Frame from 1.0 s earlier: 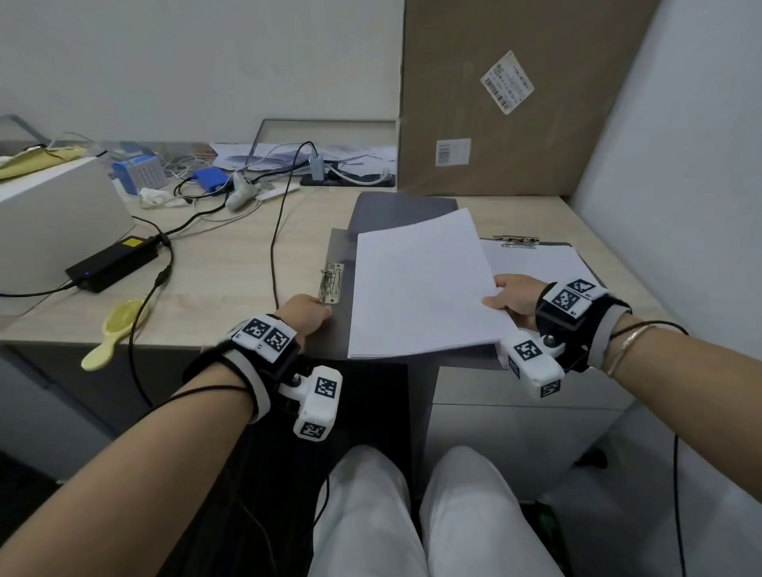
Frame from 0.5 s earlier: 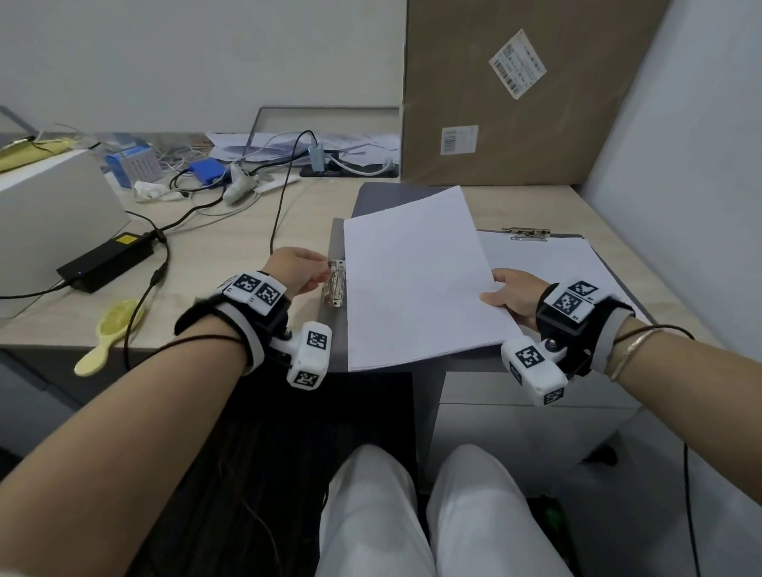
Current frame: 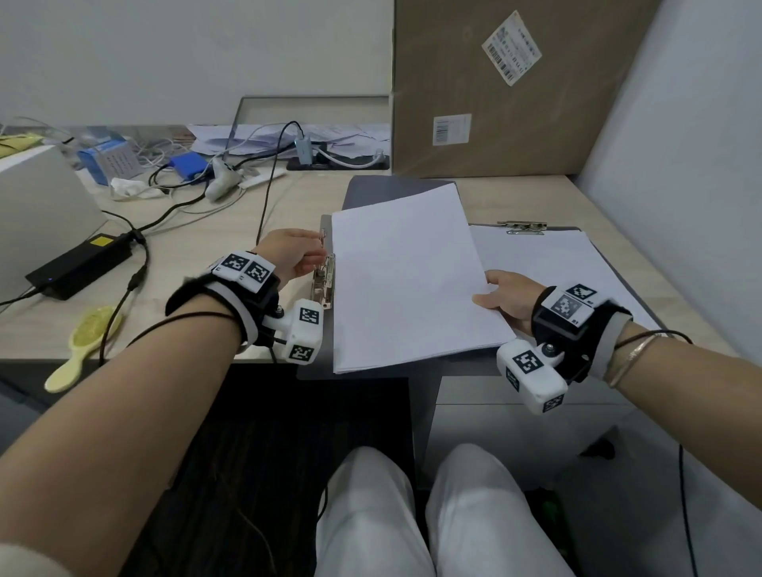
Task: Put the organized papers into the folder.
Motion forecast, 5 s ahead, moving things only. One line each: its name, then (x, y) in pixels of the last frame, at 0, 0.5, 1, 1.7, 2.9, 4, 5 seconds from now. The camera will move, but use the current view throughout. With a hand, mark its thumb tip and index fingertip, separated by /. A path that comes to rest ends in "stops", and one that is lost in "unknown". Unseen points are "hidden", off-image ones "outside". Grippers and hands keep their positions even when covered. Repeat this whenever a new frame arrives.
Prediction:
stack of white papers: (407, 281) (402, 277) (399, 297) (396, 298) (396, 290) (413, 285) hidden
gray folder with metal clips: (486, 293) (486, 293) (486, 293) (486, 293) (473, 296) (481, 297) (614, 242)
left hand: (318, 243)/(321, 237) (318, 242)/(324, 237) (320, 245)/(325, 240) (323, 234)/(324, 249) (320, 302)/(293, 316) (333, 261)/(348, 253) (731, 242)/(691, 230)
right hand: (473, 302)/(462, 291) (463, 302)/(455, 288) (459, 310)/(457, 309) (454, 319)/(474, 304) (448, 319)/(449, 295) (623, 334)/(624, 318) (722, 345)/(711, 363)

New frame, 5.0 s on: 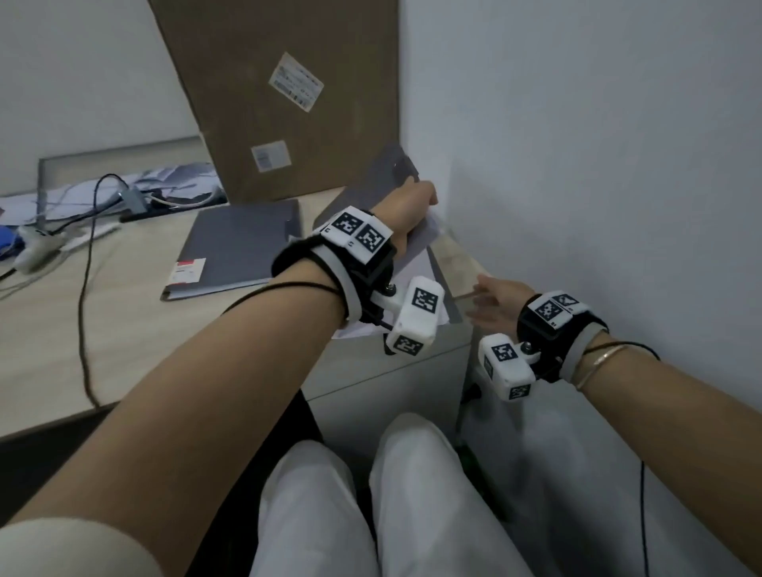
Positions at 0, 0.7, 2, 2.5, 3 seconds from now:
gray folder with metal clips: (379, 220) (374, 272) hidden hidden hidden
gray folder with red and white label: (236, 246) (236, 246) (234, 240) (244, 234) (248, 232)
left hand: (427, 202)/(418, 199) (357, 267)/(343, 271) (199, 251)/(190, 272) (206, 257)/(208, 256) (216, 249)/(212, 251)
right hand: (473, 277)/(469, 292) (434, 299)/(432, 299) (279, 266)/(295, 259) (296, 255)/(298, 242) (289, 253)/(305, 238)

